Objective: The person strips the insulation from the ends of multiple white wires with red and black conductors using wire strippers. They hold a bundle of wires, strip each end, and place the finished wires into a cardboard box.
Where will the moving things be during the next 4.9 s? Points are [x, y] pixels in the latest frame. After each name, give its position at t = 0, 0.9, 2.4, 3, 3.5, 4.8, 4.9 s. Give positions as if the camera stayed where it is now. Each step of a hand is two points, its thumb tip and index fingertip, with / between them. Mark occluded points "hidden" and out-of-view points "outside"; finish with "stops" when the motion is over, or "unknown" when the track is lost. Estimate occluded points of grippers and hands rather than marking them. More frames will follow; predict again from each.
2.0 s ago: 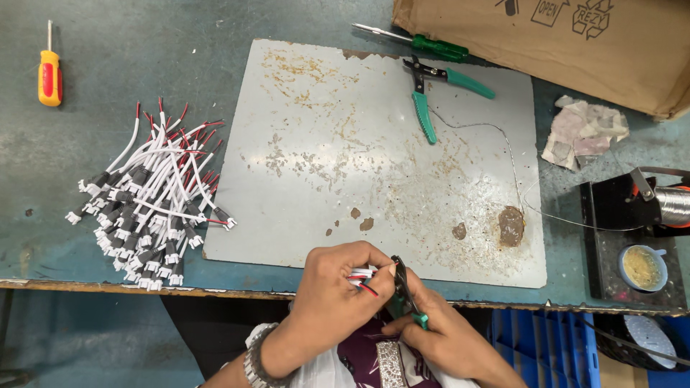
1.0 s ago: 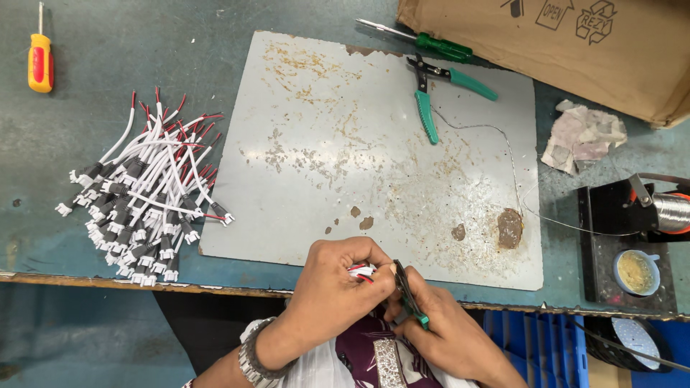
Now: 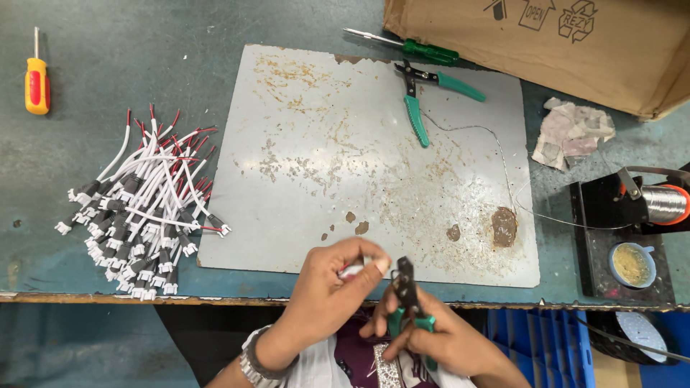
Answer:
small bundle of white wires: [353, 272] [355, 264] [365, 274] [362, 271] [358, 269] [367, 280] [367, 280]
left hand: [382, 267]/[387, 264] [384, 263]/[393, 263] [391, 268]/[389, 266] [392, 270]/[399, 272] [389, 269]/[394, 260] stops
right hand: [409, 341]/[387, 307] [406, 330]/[385, 293] [401, 323]/[386, 263] [395, 333]/[383, 310] [405, 336]/[385, 276] [401, 326]/[384, 260] [402, 327]/[385, 257]

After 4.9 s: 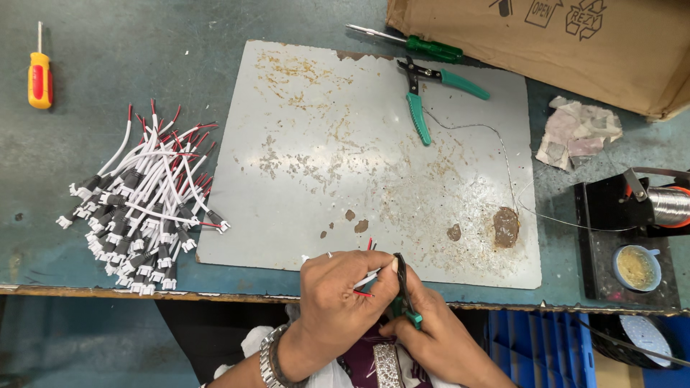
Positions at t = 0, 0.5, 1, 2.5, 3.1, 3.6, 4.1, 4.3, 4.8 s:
small bundle of white wires: [365, 279] [355, 266] [363, 249] [362, 282] [355, 281] [351, 276] [356, 273] [356, 265] [366, 275]
left hand: [394, 266]/[388, 261] [385, 261]/[391, 269] [373, 246]/[370, 239] [386, 276]/[384, 268] [383, 272]/[381, 268] [382, 275]/[387, 276] [383, 270]/[389, 273] [383, 264]/[385, 255] [391, 267]/[388, 259]
right hand: [401, 326]/[386, 256] [390, 333]/[377, 304] [398, 331]/[382, 298] [403, 327]/[385, 268] [393, 319]/[379, 271] [392, 331]/[369, 271] [392, 337]/[374, 304] [407, 340]/[383, 301] [406, 330]/[391, 269]

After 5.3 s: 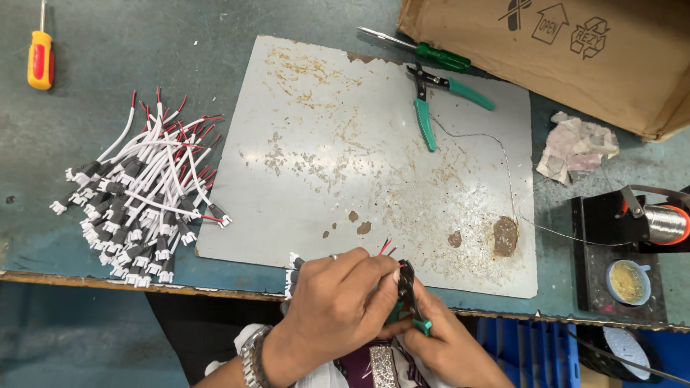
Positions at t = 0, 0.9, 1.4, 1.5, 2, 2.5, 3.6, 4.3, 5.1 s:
green-handled wire stripper: [408, 303] [410, 303] [403, 310] [402, 309] [449, 295] [438, 294] [252, 233] [215, 234] [224, 226]
small bundle of white wires: [377, 262] [373, 282] [362, 277] [361, 276] hidden hidden hidden hidden hidden
crumpled pinkish-white rag: [576, 148] [576, 148] [576, 148] [576, 148] [576, 148] [576, 148] [584, 115] [343, 220] [318, 237]
left hand: [393, 277]/[390, 266] [392, 280]/[389, 271] [389, 275]/[393, 274] [387, 274]/[392, 277] [196, 121]/[185, 85] [241, 190]/[227, 163] [270, 243]/[269, 246] [233, 236]/[230, 244] [244, 229]/[233, 230]
right hand: [409, 334]/[395, 265] [406, 326]/[383, 279] [401, 344]/[377, 307] [398, 343]/[378, 315] [437, 325]/[416, 289] [428, 321]/[407, 286] [607, 120]/[590, 102] [280, 261]/[308, 197] [298, 265]/[299, 224]

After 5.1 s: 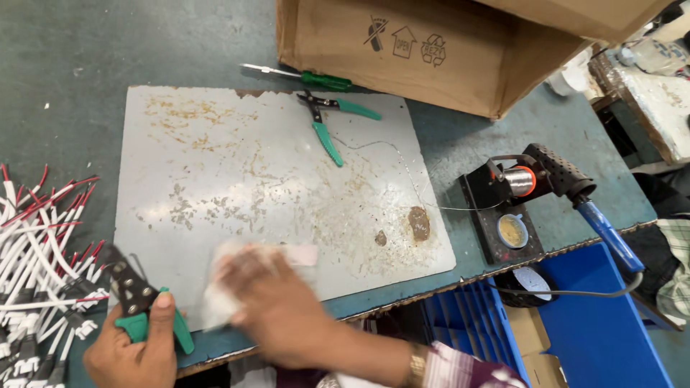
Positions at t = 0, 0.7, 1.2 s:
green-handled wire stripper: [139, 302] [194, 225] [255, 218]
crumpled pinkish-white rag: [253, 278] [388, 185] hidden
left hand: [166, 297]/[151, 303] [222, 228]/[201, 185] [372, 200]/[369, 196]
right hand: [239, 314]/[230, 271] [401, 190]/[381, 176] [411, 241]/[410, 235]

